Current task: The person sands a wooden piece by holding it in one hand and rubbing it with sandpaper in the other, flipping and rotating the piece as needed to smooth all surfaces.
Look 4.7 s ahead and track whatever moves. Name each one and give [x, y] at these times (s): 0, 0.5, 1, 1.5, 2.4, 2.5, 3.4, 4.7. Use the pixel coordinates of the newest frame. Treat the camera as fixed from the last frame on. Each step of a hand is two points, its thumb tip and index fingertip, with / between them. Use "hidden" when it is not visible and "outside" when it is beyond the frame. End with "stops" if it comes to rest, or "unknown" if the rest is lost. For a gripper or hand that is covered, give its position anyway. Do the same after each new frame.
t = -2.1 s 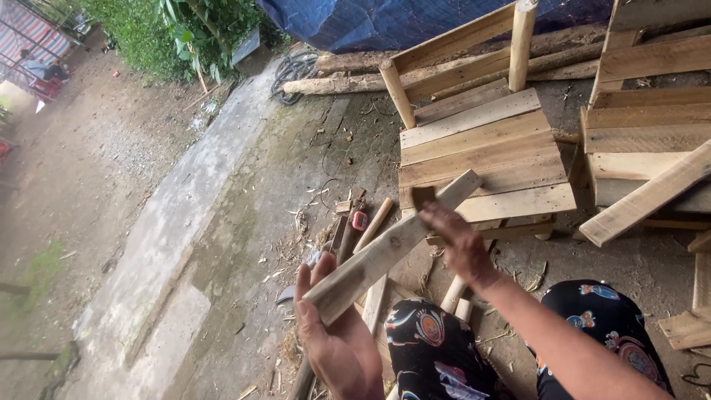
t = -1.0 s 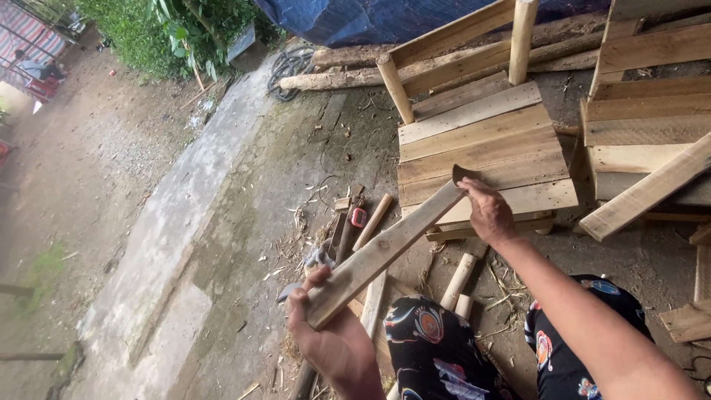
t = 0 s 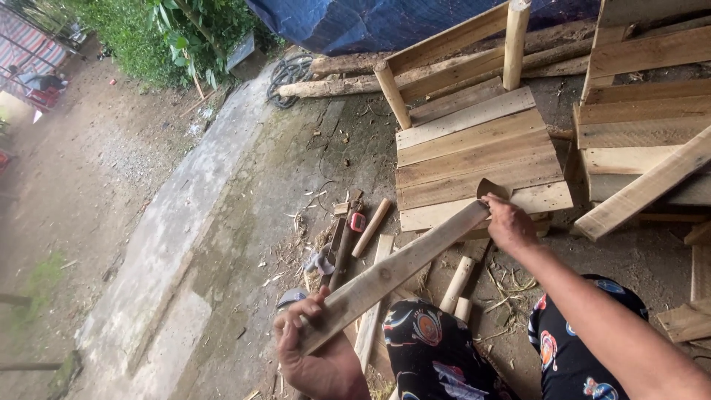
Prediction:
flat wooden slat: [392, 272] [396, 268] [399, 279] [407, 279] [393, 267] [394, 267] [476, 236] [397, 285]
brown sandpaper piece: [491, 190] [360, 280] [463, 204] [482, 194] [396, 247] [350, 283] [392, 277] [461, 190]
left hand: [295, 321]/[294, 326] [282, 325]/[295, 332] [309, 334]/[316, 338] [325, 351]/[334, 350] [298, 320]/[295, 301] [299, 323]/[283, 288] [368, 285]/[371, 257] [405, 329]/[357, 302]
right hand: [497, 208]/[484, 201] [390, 312]/[364, 301] [472, 215]/[462, 214] [492, 210]/[480, 204] [416, 281]/[399, 270] [376, 323]/[355, 313] [415, 314]/[397, 298] [488, 228]/[471, 214]

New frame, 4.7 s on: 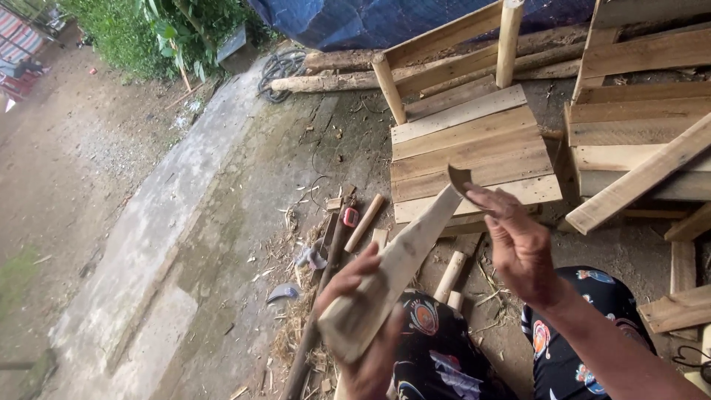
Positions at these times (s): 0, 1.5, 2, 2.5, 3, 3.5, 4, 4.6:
flat wooden slat: [400, 264] [471, 246] [478, 266] [449, 271] [400, 284] [352, 255] [383, 253] [387, 251]
brown sandpaper piece: [460, 180] [503, 236] [484, 245] [507, 248] [429, 257] [522, 196] [494, 188] [408, 223]
left hand: [407, 307]/[362, 280] [476, 251]/[467, 216] [489, 253]/[477, 228] [439, 253]/[426, 250] [269, 293]/[272, 288] [244, 312]/[250, 316] [290, 285]/[300, 286] [299, 291]/[304, 291]
right hand: [485, 217]/[469, 202] [539, 286]/[504, 266] [520, 277]/[480, 258] [539, 285]/[522, 257] [445, 299]/[426, 284] [528, 223]/[519, 206] [497, 209]/[487, 197] [438, 242]/[411, 235]

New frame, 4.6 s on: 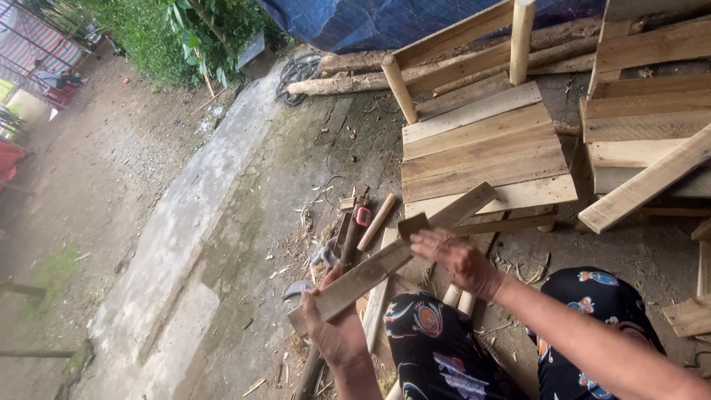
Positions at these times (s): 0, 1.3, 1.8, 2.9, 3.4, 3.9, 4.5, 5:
flat wooden slat: [392, 257] [395, 263] [406, 241] [413, 250] [411, 258] [417, 249] [422, 250] [419, 243]
brown sandpaper piece: [414, 228] [470, 196] [454, 190] [419, 209] [470, 167] [355, 309] [490, 153] [384, 258]
left hand: [305, 297]/[310, 298] [306, 319]/[312, 289] [363, 312]/[336, 271] [369, 333]/[361, 306] [376, 334]/[369, 309] [372, 345]/[380, 331] [377, 337]/[375, 313] [338, 333]/[368, 304]
right hand: [445, 247]/[417, 240] [472, 211]/[463, 204] [461, 212]/[449, 200] [452, 226]/[423, 230] [478, 177]/[463, 181] [391, 336]/[361, 338] [494, 167]/[478, 164] [406, 291]/[382, 282]

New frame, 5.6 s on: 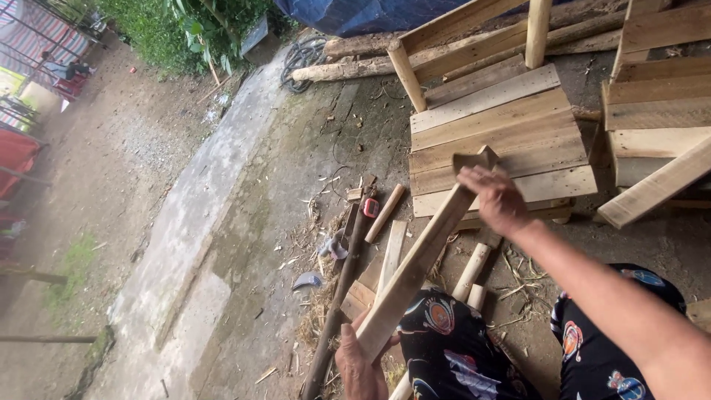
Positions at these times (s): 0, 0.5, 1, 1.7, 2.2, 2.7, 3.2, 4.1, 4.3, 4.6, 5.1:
flat wooden slat: [425, 251] [426, 255] [450, 249] [439, 251] [441, 248] [436, 256] [437, 254] [439, 243] stops
brown sandpaper piece: [470, 163] [465, 196] [423, 248] [504, 170] [363, 327] [495, 179] [514, 166] [477, 177] [510, 148] [490, 168] [381, 298]
left hand: [348, 328]/[375, 313] [373, 331]/[384, 320] [380, 326]/[393, 317] [353, 321]/[369, 328] [330, 330]/[363, 294] [347, 330]/[360, 301] [378, 358]/[365, 330] [352, 335]/[360, 325] [350, 336]/[359, 325] [342, 331]/[357, 323] [351, 329]/[372, 324]
right hand: [475, 178]/[458, 178] [472, 219]/[449, 209] [459, 269]/[424, 272] [508, 188]/[489, 187] [387, 358]/[365, 352] [502, 191]/[484, 194] [514, 183]/[500, 183] [482, 199]/[465, 190] [510, 164]/[495, 160] [488, 189]/[474, 186] [411, 316]/[389, 317]

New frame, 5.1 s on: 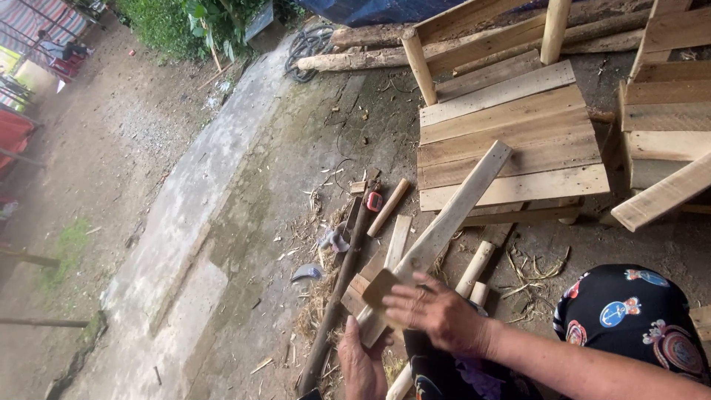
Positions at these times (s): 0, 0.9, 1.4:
brown sandpaper piece: [382, 290] [469, 183] [363, 306]
left hand: [351, 321]/[371, 316] [340, 323]/[357, 302] [336, 328]/[357, 303]
right hand: [412, 308]/[390, 309] [474, 199]/[456, 196] [386, 333]/[368, 327]

